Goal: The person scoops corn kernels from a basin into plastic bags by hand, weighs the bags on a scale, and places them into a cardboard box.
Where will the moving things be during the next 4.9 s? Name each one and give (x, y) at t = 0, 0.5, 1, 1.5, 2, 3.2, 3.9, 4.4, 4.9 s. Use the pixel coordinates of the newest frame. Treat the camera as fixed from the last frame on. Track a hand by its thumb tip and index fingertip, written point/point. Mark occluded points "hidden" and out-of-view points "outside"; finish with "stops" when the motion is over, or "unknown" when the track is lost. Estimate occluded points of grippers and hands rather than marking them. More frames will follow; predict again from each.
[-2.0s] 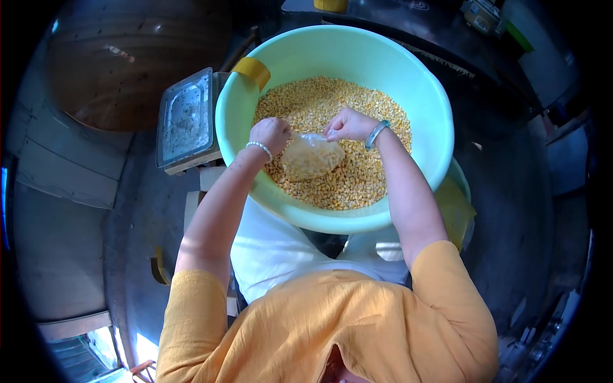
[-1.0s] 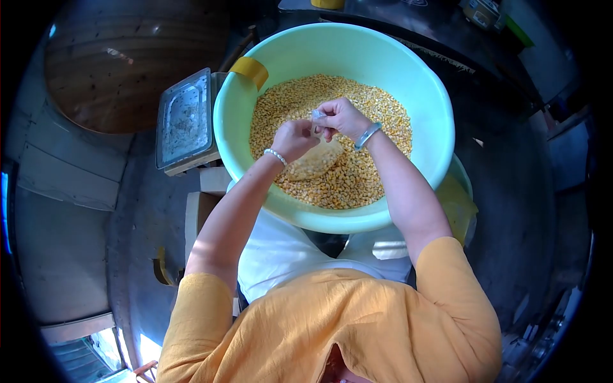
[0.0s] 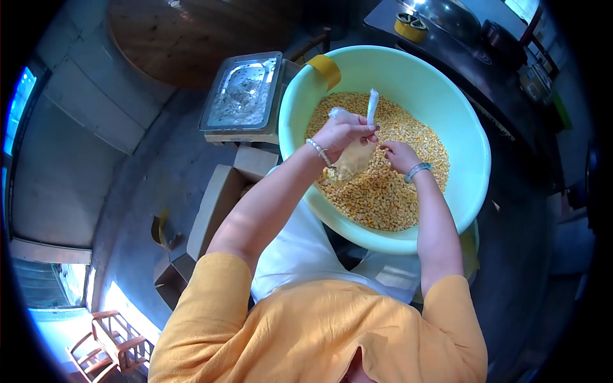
knotted clear bag of corn: (352, 154) (256, 135) (217, 205) (227, 227) (235, 237) (241, 239) (236, 241) hidden hidden
left hand: (373, 128)/(375, 130) (256, 95)/(257, 98) (210, 179)/(211, 181) (214, 216)/(217, 215) (224, 233)/(225, 229) (231, 232)/(230, 229) (239, 246)/(241, 244) (242, 205)/(241, 201) (337, 177)/(336, 167)
right hand: (386, 151)/(380, 149) (379, 163)/(377, 161) (375, 167)/(372, 165) (374, 167)/(372, 165) (374, 167)/(372, 165) (374, 168)/(372, 165) (373, 168)/(371, 165) (369, 175)/(370, 166) (371, 184)/(368, 180)

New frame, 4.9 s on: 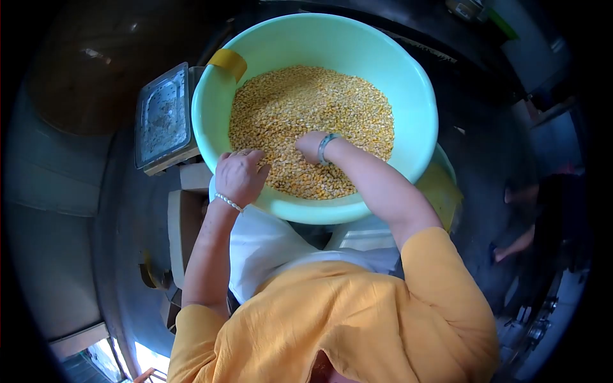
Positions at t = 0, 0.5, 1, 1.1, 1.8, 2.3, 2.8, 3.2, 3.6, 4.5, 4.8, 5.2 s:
open clear plastic bag: hidden hidden hidden hidden hidden (425, 226) (425, 226) (428, 232) (442, 233) (394, 224) (373, 214) (382, 223)
left hand: (263, 165)/(259, 155) (273, 172)/(260, 157) (285, 164)/(276, 134) (293, 168)/(289, 142) (322, 185)/(318, 179) (322, 183)/(321, 181) (322, 180)/(317, 178) (320, 180)/(316, 175) (322, 181)/(317, 178) (366, 201)/(370, 201) (310, 185)/(313, 178) (357, 224)/(360, 211)
right hand: (310, 156)/(306, 153) (309, 155)/(301, 155) (312, 139)/(311, 132) (310, 144)/(308, 136) (447, 111)/(440, 110) (426, 233)/(422, 229) (394, 232)/(398, 224) (438, 228)/(438, 226) (474, 209)/(475, 204) (471, 191)/(467, 186) (458, 164)/(453, 158) (445, 166)/(440, 154)

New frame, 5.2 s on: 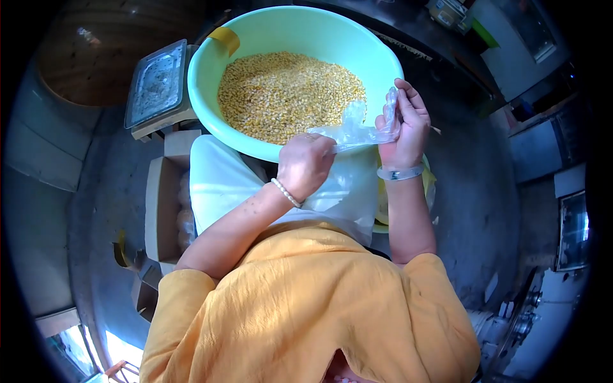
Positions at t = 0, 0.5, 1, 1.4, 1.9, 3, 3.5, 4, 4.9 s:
open clear plastic bag: (352, 142) (325, 145) (291, 152) (295, 124) (272, 94) (259, 105) (263, 100) (266, 101) (269, 101)
left hand: (330, 155)/(333, 141) (312, 133)/(303, 135) (263, 123)/(261, 119) (265, 130)/(252, 85) (262, 83)/(260, 81) (245, 120)/(251, 97) (259, 113)/(257, 100) (263, 122)/(265, 106) (249, 95)/(242, 86)
right hand: (403, 94)/(397, 83) (349, 131)/(350, 100) (317, 119)/(315, 115) (322, 82)/(318, 77) (281, 71)/(275, 66) (272, 107)/(260, 86) (283, 115)/(281, 117) (281, 102)/(275, 98) (290, 83)/(296, 73)

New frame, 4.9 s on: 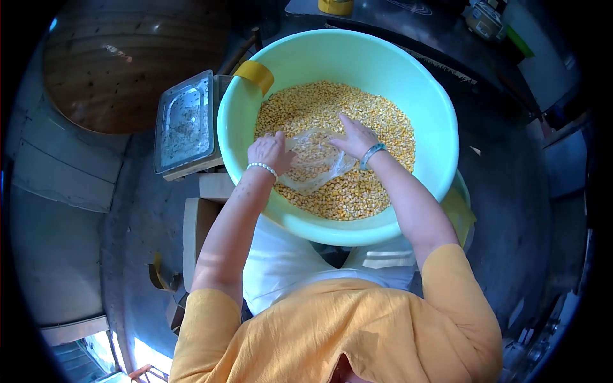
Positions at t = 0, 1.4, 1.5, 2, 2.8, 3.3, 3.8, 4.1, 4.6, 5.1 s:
open clear plastic bag: (312, 159) (308, 153) (308, 152) (308, 152) (306, 151) (305, 148) (305, 154) (307, 154) (305, 153) (301, 152)
left hand: (290, 153)/(281, 140) (276, 151)/(273, 141) (276, 153)/(271, 140) (270, 149)/(269, 141) (272, 148)/(273, 145) (271, 147)/(268, 141) (281, 160)/(265, 133) (273, 158)/(268, 142) (268, 153)/(268, 149) (266, 150)/(268, 148)
right hand: (335, 136)/(340, 121) (342, 148)/(349, 148) (342, 146)/(349, 149) (344, 114)/(344, 124) (302, 155)/(294, 149) (299, 170)/(289, 166) (343, 143)/(347, 137) (339, 152)/(346, 145) (341, 145)/(346, 149) (348, 123)/(353, 131)

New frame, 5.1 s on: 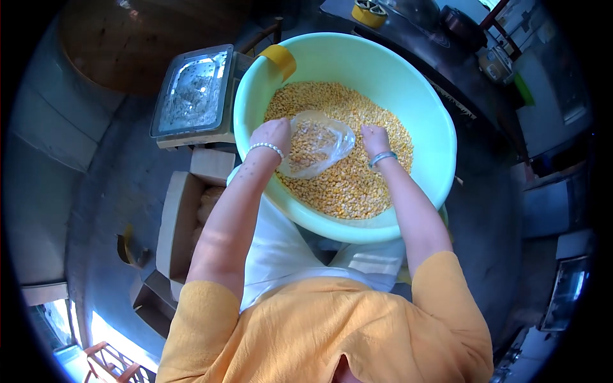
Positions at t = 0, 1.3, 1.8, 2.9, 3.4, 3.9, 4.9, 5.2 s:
right hand: (359, 128)/(361, 136) (285, 161)/(283, 149) (340, 121)/(335, 116) (346, 152)/(348, 155) (361, 126)/(362, 135) (287, 132)/(291, 136) (292, 152)/(289, 152) (356, 115)/(349, 113)

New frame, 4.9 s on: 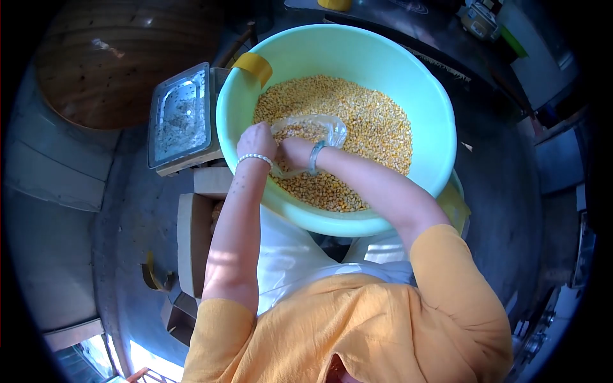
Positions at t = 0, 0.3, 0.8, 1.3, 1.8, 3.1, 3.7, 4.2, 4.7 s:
right hand: (284, 155)/(281, 156) (339, 105)/(331, 103) (339, 142)/(339, 138) (339, 142)/(342, 145) (338, 142)/(340, 144) (347, 102)/(348, 113) (304, 117)/(311, 123) (320, 156)/(307, 157) (353, 115)/(349, 116)

